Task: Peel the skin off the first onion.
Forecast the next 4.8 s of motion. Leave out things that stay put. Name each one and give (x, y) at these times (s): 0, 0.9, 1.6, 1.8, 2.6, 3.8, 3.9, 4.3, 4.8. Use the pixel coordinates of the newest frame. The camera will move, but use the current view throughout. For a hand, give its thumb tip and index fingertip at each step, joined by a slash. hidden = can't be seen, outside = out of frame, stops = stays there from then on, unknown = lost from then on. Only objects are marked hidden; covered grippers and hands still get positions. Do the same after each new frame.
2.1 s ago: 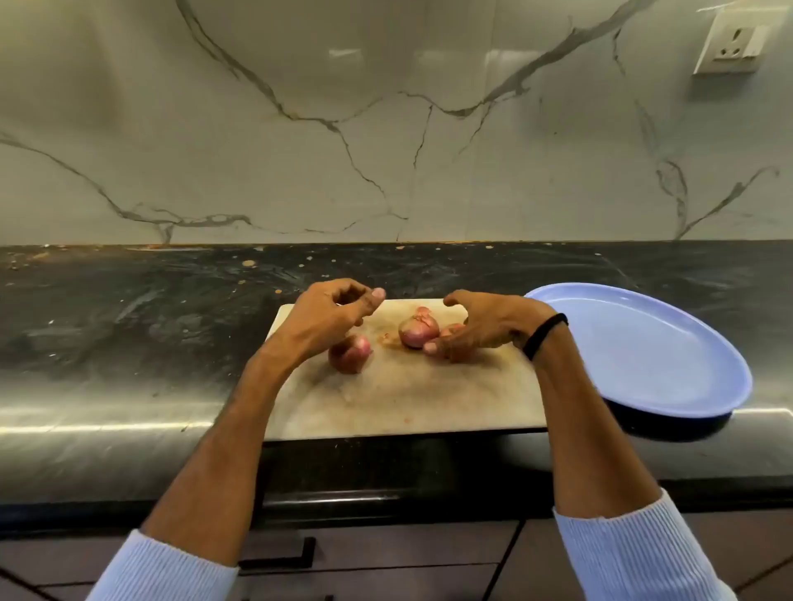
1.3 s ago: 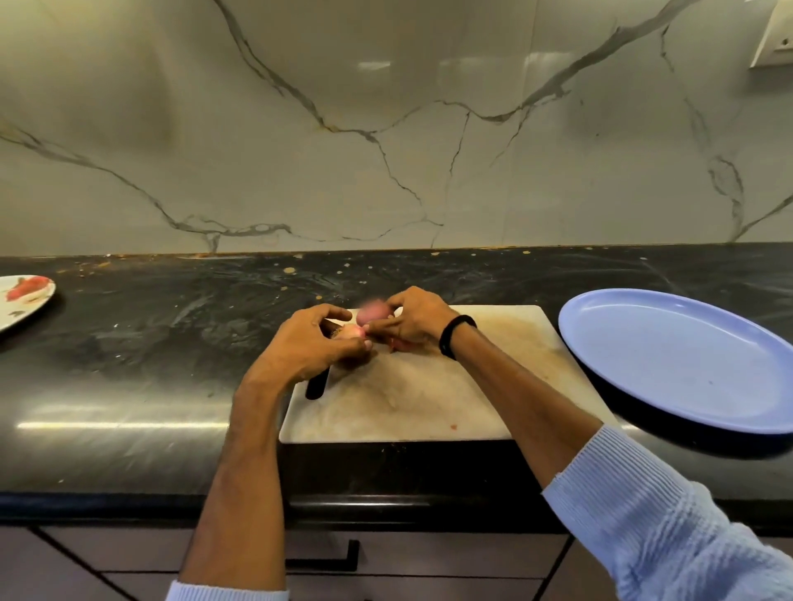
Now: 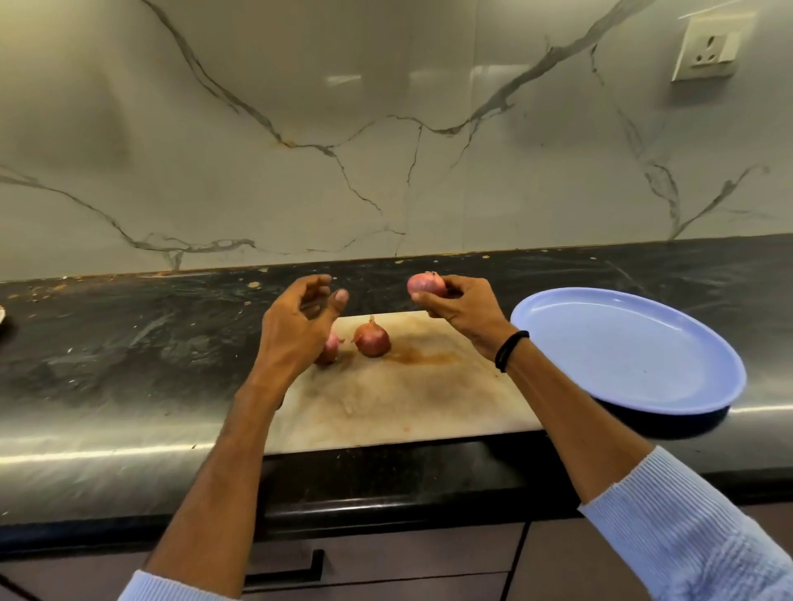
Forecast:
small red onion: (426, 286) (386, 268) (391, 275) (390, 274) (384, 265) (380, 267) (381, 268) (384, 268) (391, 277)
left hand: (345, 298)/(331, 280) (391, 286)/(380, 250) (404, 291)/(388, 256) (404, 289)/(389, 254) (375, 264)/(383, 253) (368, 257)/(388, 262) (370, 258)/(388, 259) (379, 266)/(383, 249) (404, 297)/(389, 253)
right hand: (416, 298)/(424, 288) (404, 268)/(398, 248) (411, 261)/(406, 254) (413, 260)/(408, 254) (416, 251)/(417, 240) (397, 271)/(394, 246) (403, 268)/(397, 247) (406, 260)/(400, 247) (404, 263)/(396, 257)

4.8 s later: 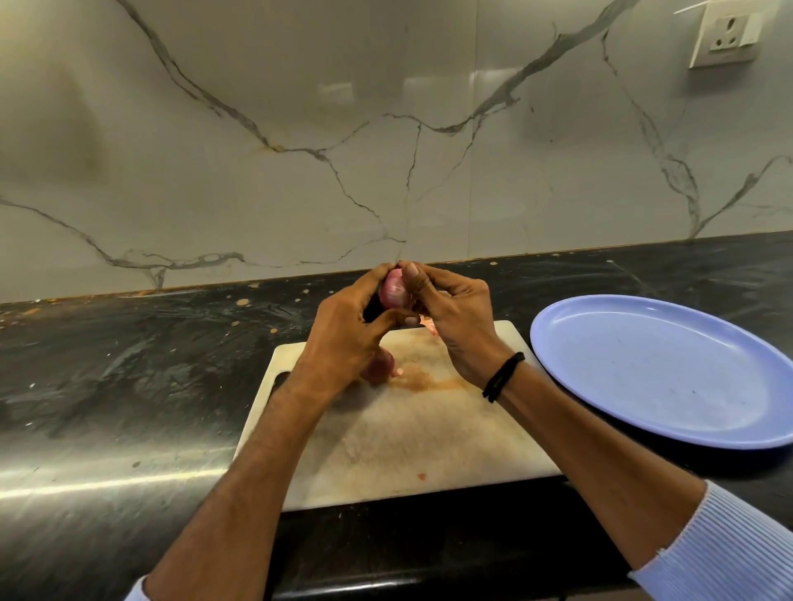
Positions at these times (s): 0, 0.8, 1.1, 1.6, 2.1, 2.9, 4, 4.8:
left hand: (414, 314)/(393, 262) (391, 291)/(379, 258) (380, 283)/(385, 252) (389, 281)/(384, 255) (391, 287)/(388, 266) (388, 287)/(388, 262) (375, 275)/(362, 256) (383, 286)/(385, 266)
right hand: (412, 273)/(402, 266) (414, 272)/(402, 263) (404, 287)/(401, 264) (380, 314)/(397, 262) (386, 317)/(408, 264) (390, 313)/(403, 265) (387, 311)/(405, 262) (388, 306)/(409, 273)

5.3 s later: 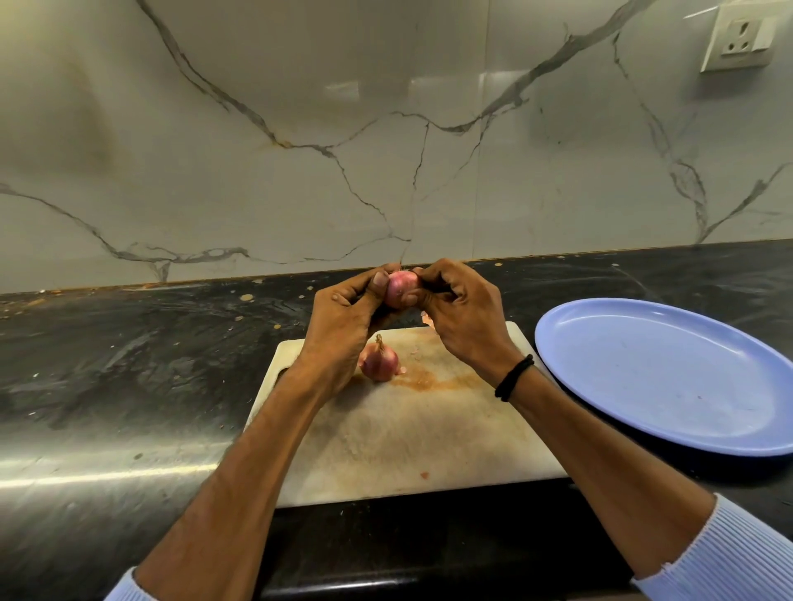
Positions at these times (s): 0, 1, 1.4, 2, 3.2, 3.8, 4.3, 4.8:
small red onion: (400, 289) (383, 277) (385, 280) (388, 278) (364, 287) (373, 279) (388, 278) (387, 282)
left hand: (382, 279)/(397, 269) (362, 262)/(380, 268) (379, 265)/(377, 272) (385, 267)/(375, 270) (348, 257)/(385, 277) (357, 249)/(385, 263) (375, 269)/(392, 263) (374, 267)/(394, 270)
right hand: (410, 293)/(418, 281) (396, 291)/(402, 254) (411, 281)/(410, 264) (404, 288)/(411, 287) (412, 276)/(413, 284) (384, 295)/(395, 260) (400, 291)/(405, 269) (408, 286)/(409, 272)

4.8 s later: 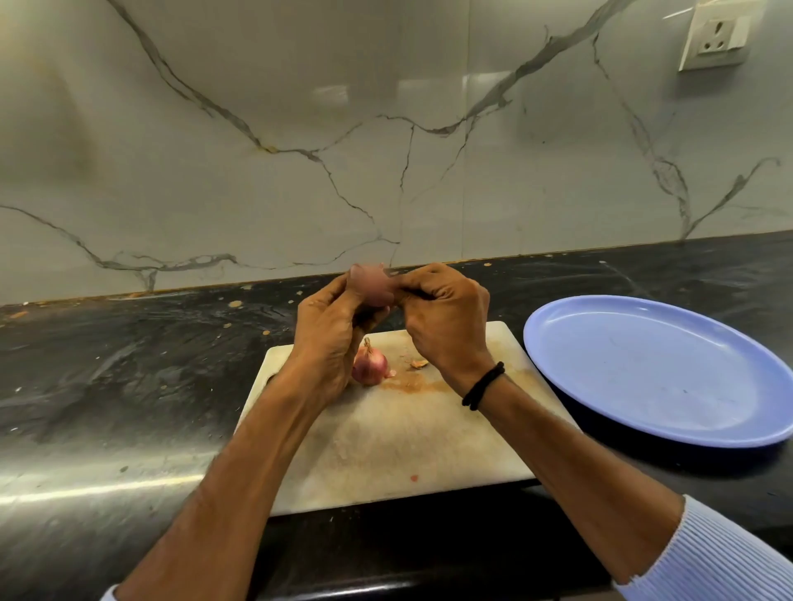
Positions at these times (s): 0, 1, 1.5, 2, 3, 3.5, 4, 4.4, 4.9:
small red onion: (372, 285) (379, 291) (379, 295) (384, 291) (386, 282) (383, 288) (387, 297) (381, 297) (386, 284)
left hand: (358, 270)/(379, 273) (354, 271)/(364, 272) (368, 289)/(369, 276) (371, 284)/(370, 266) (362, 281)/(363, 264) (366, 287)/(361, 270) (370, 293)/(366, 279) (363, 290)/(354, 277) (369, 288)/(367, 268)
right hand: (393, 289)/(394, 275) (375, 314)/(387, 263) (373, 320)/(379, 269) (377, 314)/(387, 265) (383, 306)/(390, 256) (383, 314)/(386, 262) (385, 319)/(387, 267) (385, 317)/(384, 266) (382, 311)/(391, 261)

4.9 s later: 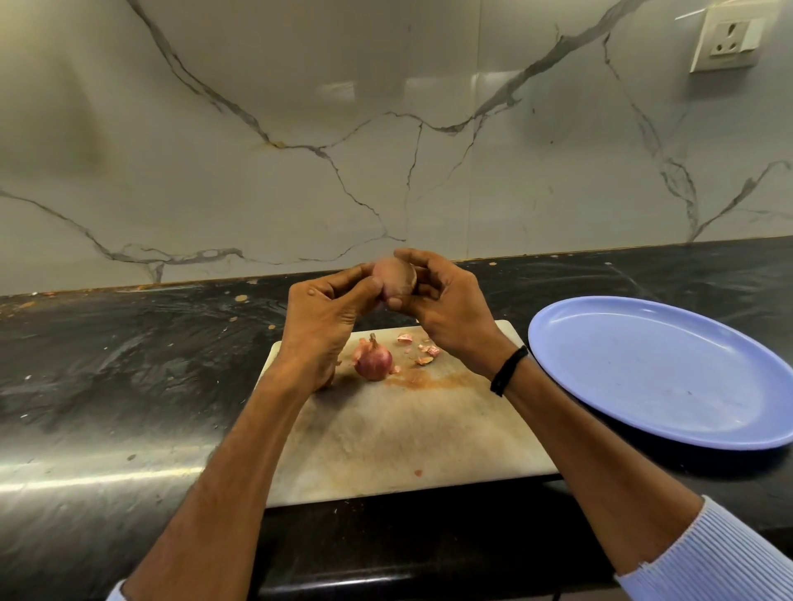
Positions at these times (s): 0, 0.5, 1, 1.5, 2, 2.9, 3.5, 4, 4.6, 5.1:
small red onion: (394, 279) (391, 284) (394, 289) (390, 294) (394, 298) (397, 293) (406, 277) (398, 285) (398, 285) (393, 290)
left hand: (377, 283)/(376, 262) (371, 287)/(369, 262) (379, 287)/(376, 266) (378, 290)/(370, 275) (383, 291)/(375, 276) (378, 286)/(374, 272) (369, 306)/(370, 290) (380, 283)/(377, 266) (372, 277)/(368, 258) (363, 283)/(367, 276)
right hand: (390, 306)/(400, 256) (389, 312)/(399, 262) (394, 317)/(390, 266) (384, 318)/(386, 268) (390, 317)/(387, 268) (386, 317)/(391, 267) (400, 300)/(405, 255) (396, 311)/(391, 264) stops

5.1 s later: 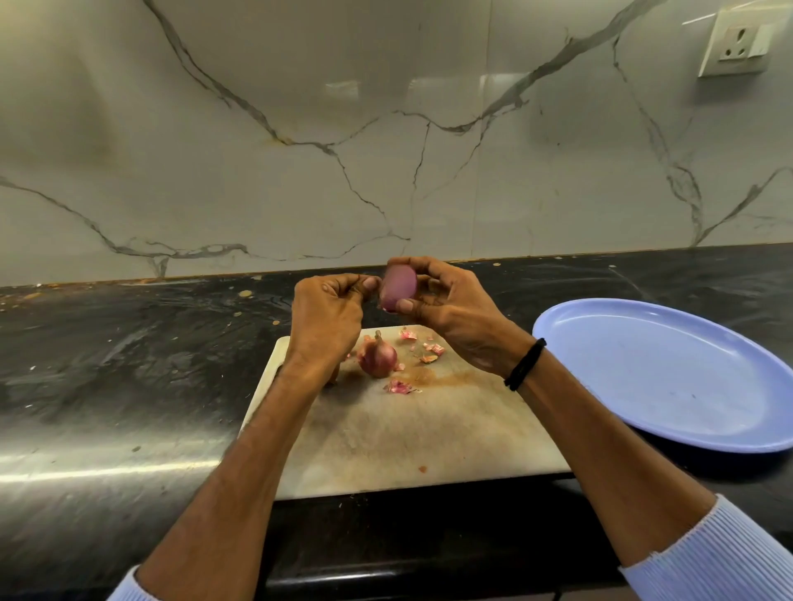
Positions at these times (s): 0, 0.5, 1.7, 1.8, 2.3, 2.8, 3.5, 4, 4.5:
small red onion: (399, 288) (411, 275) (393, 284) (393, 284) (398, 289) (391, 282) (378, 275) (370, 271) (372, 270)
pink piece of onion skin: hidden hidden hidden hidden hidden hidden (400, 283) (413, 270) (410, 330)
left hand: (370, 280)/(374, 273) (389, 278)/(383, 265) (368, 263)/(387, 266) (366, 262)/(388, 264) (382, 270)/(400, 265) (374, 265)/(393, 273) (360, 256)/(383, 268) (343, 250)/(369, 265) (349, 251)/(373, 266)
right hand: (395, 310)/(395, 266) (401, 303)/(416, 259) (387, 311)/(407, 258) (383, 311)/(405, 261) (386, 315)/(407, 267) (388, 304)/(412, 292) (390, 295)/(404, 269) (412, 271)/(428, 259) (389, 298)/(407, 242)

